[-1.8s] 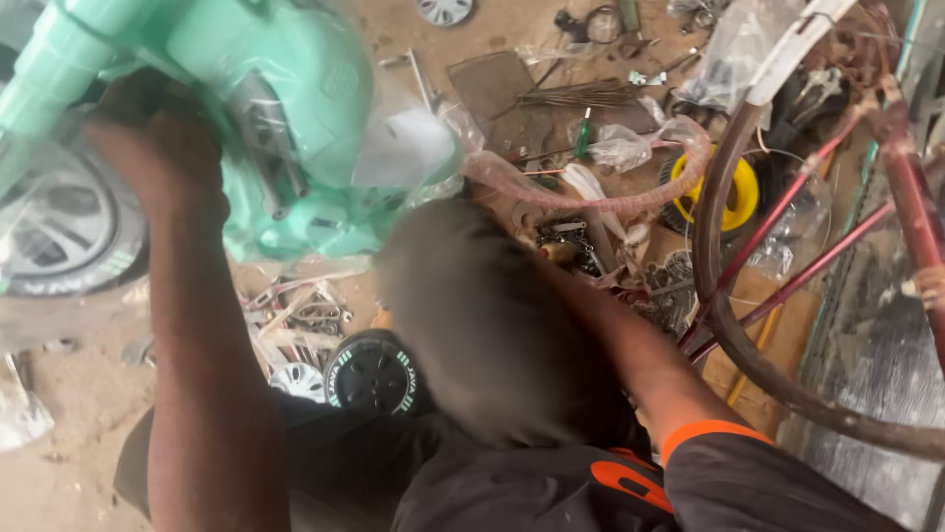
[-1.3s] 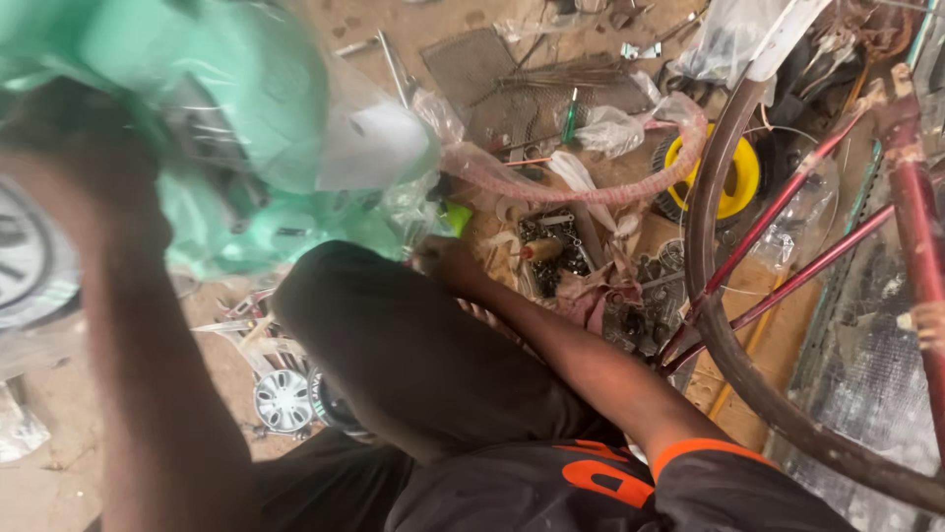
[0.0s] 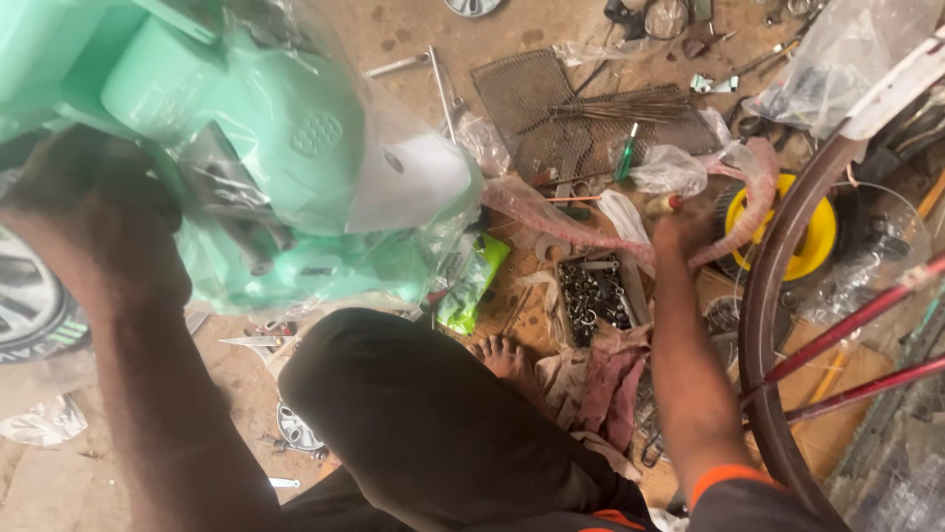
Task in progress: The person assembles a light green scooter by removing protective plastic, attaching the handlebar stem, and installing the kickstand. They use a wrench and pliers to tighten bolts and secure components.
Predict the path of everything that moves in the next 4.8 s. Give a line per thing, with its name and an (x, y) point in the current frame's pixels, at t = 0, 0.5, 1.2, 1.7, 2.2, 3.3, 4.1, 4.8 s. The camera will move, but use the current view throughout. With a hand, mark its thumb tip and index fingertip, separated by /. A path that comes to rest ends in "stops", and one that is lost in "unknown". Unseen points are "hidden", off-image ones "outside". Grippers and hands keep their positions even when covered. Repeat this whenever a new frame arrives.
mint green toy scooter in plastic wrap: (214, 148) (223, 137) (256, 119) (232, 119) (228, 114) (252, 10) (262, 36) (265, 10)
small yellowish bottle with red cap: (663, 204) (679, 152) stops
rectangular wire mesh: (532, 112) (532, 112) (603, 20) outside stops
bundle of rusty spokes: (623, 108) (623, 108) (688, 25) outside stops
left hand: (120, 169)/(155, 156) (141, 141)/(166, 148) (177, 127)/(201, 132) (186, 130)/(214, 135) (213, 119)/(234, 116) (303, 33)/outside (306, 29)/(290, 24) (312, 0)/outside
right hand: (669, 205)/(690, 192) (492, 185)/(505, 166) (592, 78)/(576, 56) (572, 135)/(572, 126) (571, 117)/(571, 108) (318, 14)/outside (321, 23)/outside (351, 8)/(326, 5)

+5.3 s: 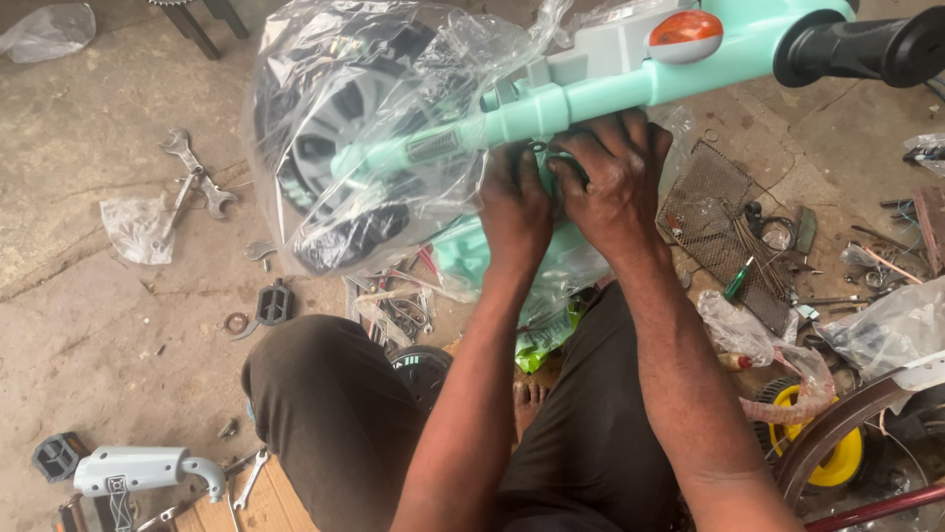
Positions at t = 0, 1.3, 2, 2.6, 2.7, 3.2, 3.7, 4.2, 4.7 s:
mint green toy scooter in plastic wrap: (509, 140) (495, 145) (500, 146) (492, 150) (490, 150) (460, 165) (457, 165) (477, 157) (486, 161)
small metal bolt with washer: hidden (555, 171) (559, 161) (524, 175) (522, 175) hidden hidden hidden hidden
left hand: (529, 156)/(532, 147) (531, 174)/(535, 152) (490, 170)/(528, 154) (511, 165)/(534, 172) (513, 173)/(536, 174) (494, 171)/(513, 157) (507, 184)/(511, 172) (524, 183)/(507, 150) (542, 184)/(527, 147)
right hand: (552, 166)/(555, 145) (554, 170)/(545, 150) (561, 178)/(559, 151) (544, 214)/(559, 186) (531, 201)/(547, 177) (520, 197)/(507, 182) (560, 144)/(567, 138) (552, 163)/(556, 162) (545, 169)/(544, 156)

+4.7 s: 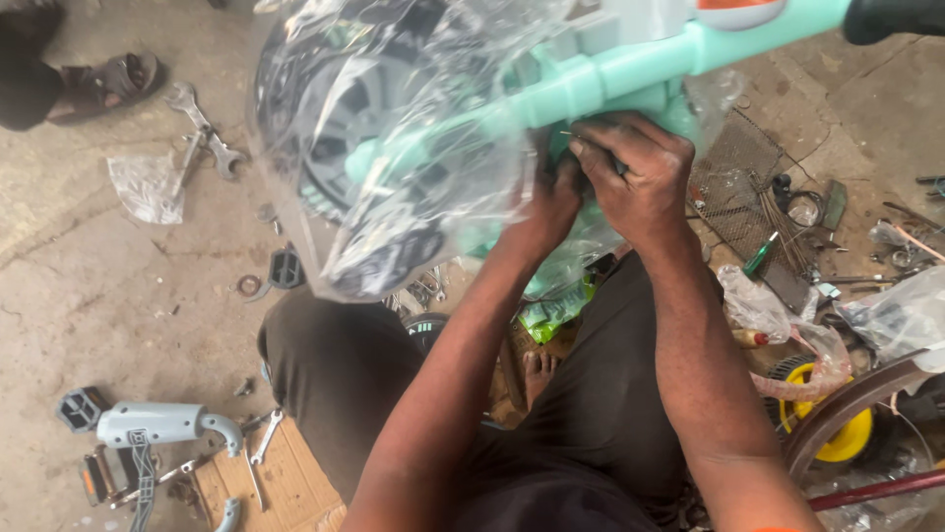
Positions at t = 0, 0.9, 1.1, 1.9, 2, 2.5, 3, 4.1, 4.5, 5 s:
mint green toy scooter in plastic wrap: (517, 126) (553, 121) (555, 124) (549, 122) (547, 124) (538, 128) (532, 131) (549, 131) stops
left hand: (573, 152)/(558, 111) (586, 159)/(576, 129) (587, 161)/(578, 131) (591, 161)/(582, 131) (592, 159)/(583, 130) (591, 158)/(582, 129) (598, 157)/(590, 130) (596, 161)/(589, 135) stops
right hand: (581, 136)/(581, 121) (596, 132)/(611, 103) (597, 134)/(609, 108) (592, 124)/(608, 102) (604, 120)/(618, 109) (610, 130)/(611, 126) (593, 147)/(593, 130) (586, 137)/(606, 115) stops

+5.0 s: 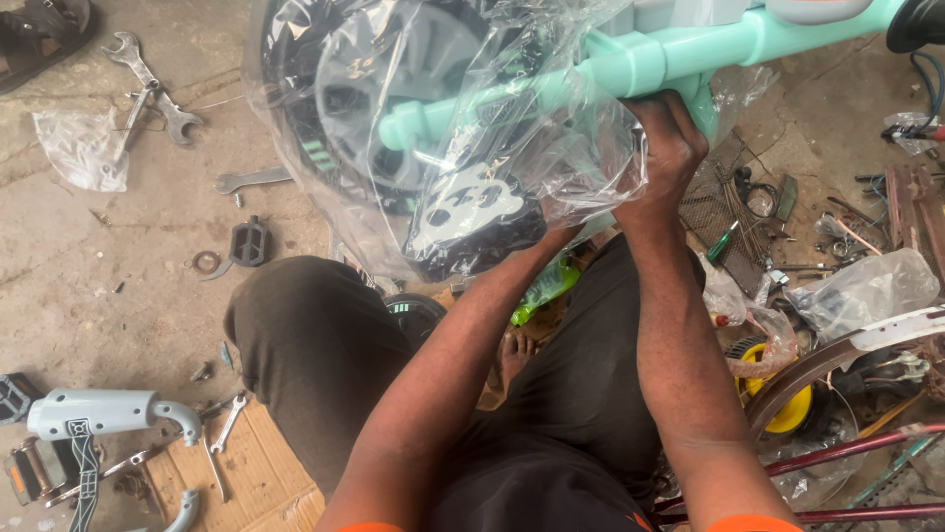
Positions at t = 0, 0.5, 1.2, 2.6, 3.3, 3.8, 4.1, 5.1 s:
mint green toy scooter in plastic wrap: (549, 106) (542, 114) (537, 94) (538, 106) (521, 64) (521, 77) (518, 80) (530, 78)
left hand: (592, 143)/(585, 118) (593, 152)/(588, 130) (593, 161)/(588, 140) (614, 125)/(611, 105) (551, 123)/(547, 107) (560, 113)/(556, 96) (567, 107)/(565, 92) (556, 99)/(554, 85)
right hand: (590, 116)/(613, 88) (581, 117)/(607, 89) (562, 121)/(613, 81) (611, 115)/(623, 110) (605, 76)/(602, 75) (576, 103)/(622, 55) (566, 94)/(594, 66) (557, 107)/(604, 61)

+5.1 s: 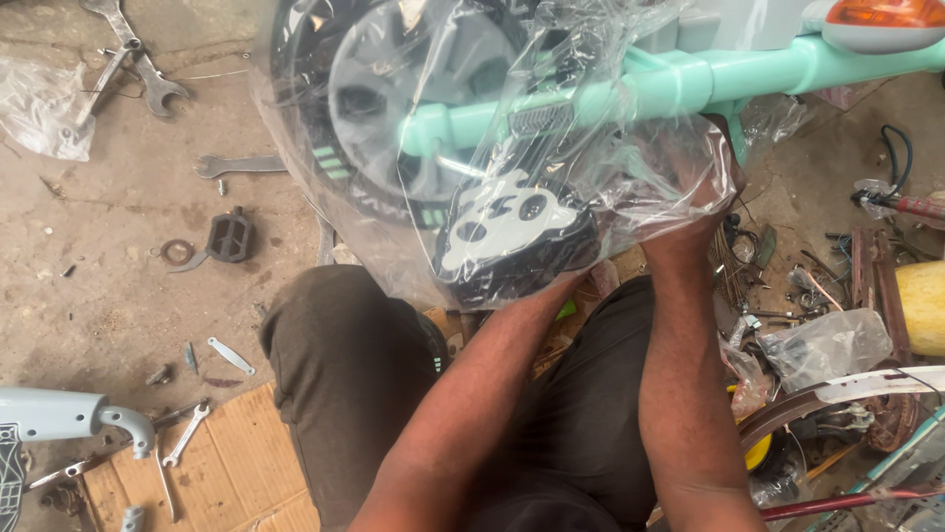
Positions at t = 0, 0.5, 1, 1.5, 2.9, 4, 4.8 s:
mint green toy scooter in plastic wrap: (576, 118) (580, 117) (557, 131) (552, 136) stops
right hand: (607, 157)/(662, 119) (609, 151)/(648, 122) (613, 141)/(641, 117) (620, 143)/(643, 133) (610, 137)/(630, 124) (584, 160)/(644, 117) (600, 143)/(641, 110)

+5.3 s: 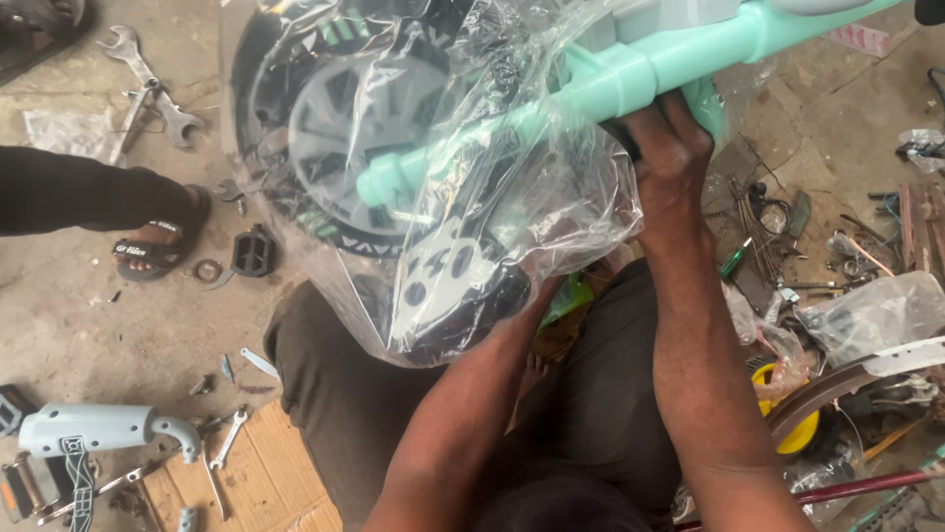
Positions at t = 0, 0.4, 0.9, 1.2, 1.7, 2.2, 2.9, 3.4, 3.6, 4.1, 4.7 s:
mint green toy scooter in plastic wrap: (524, 136) (524, 139) (529, 139) (537, 135) (542, 132) (551, 127) (562, 179) (583, 175) (584, 164) (599, 175) (536, 246)
right hand: (589, 108)/(602, 87) (593, 115)/(597, 96) (596, 105)/(598, 94) (590, 130)/(613, 101) (596, 125)/(621, 96) (625, 120)/(618, 111) (641, 192)/(646, 176) (618, 211)/(644, 178) (641, 180)/(666, 153) (789, 212)/(780, 205) (634, 201)/(624, 185)

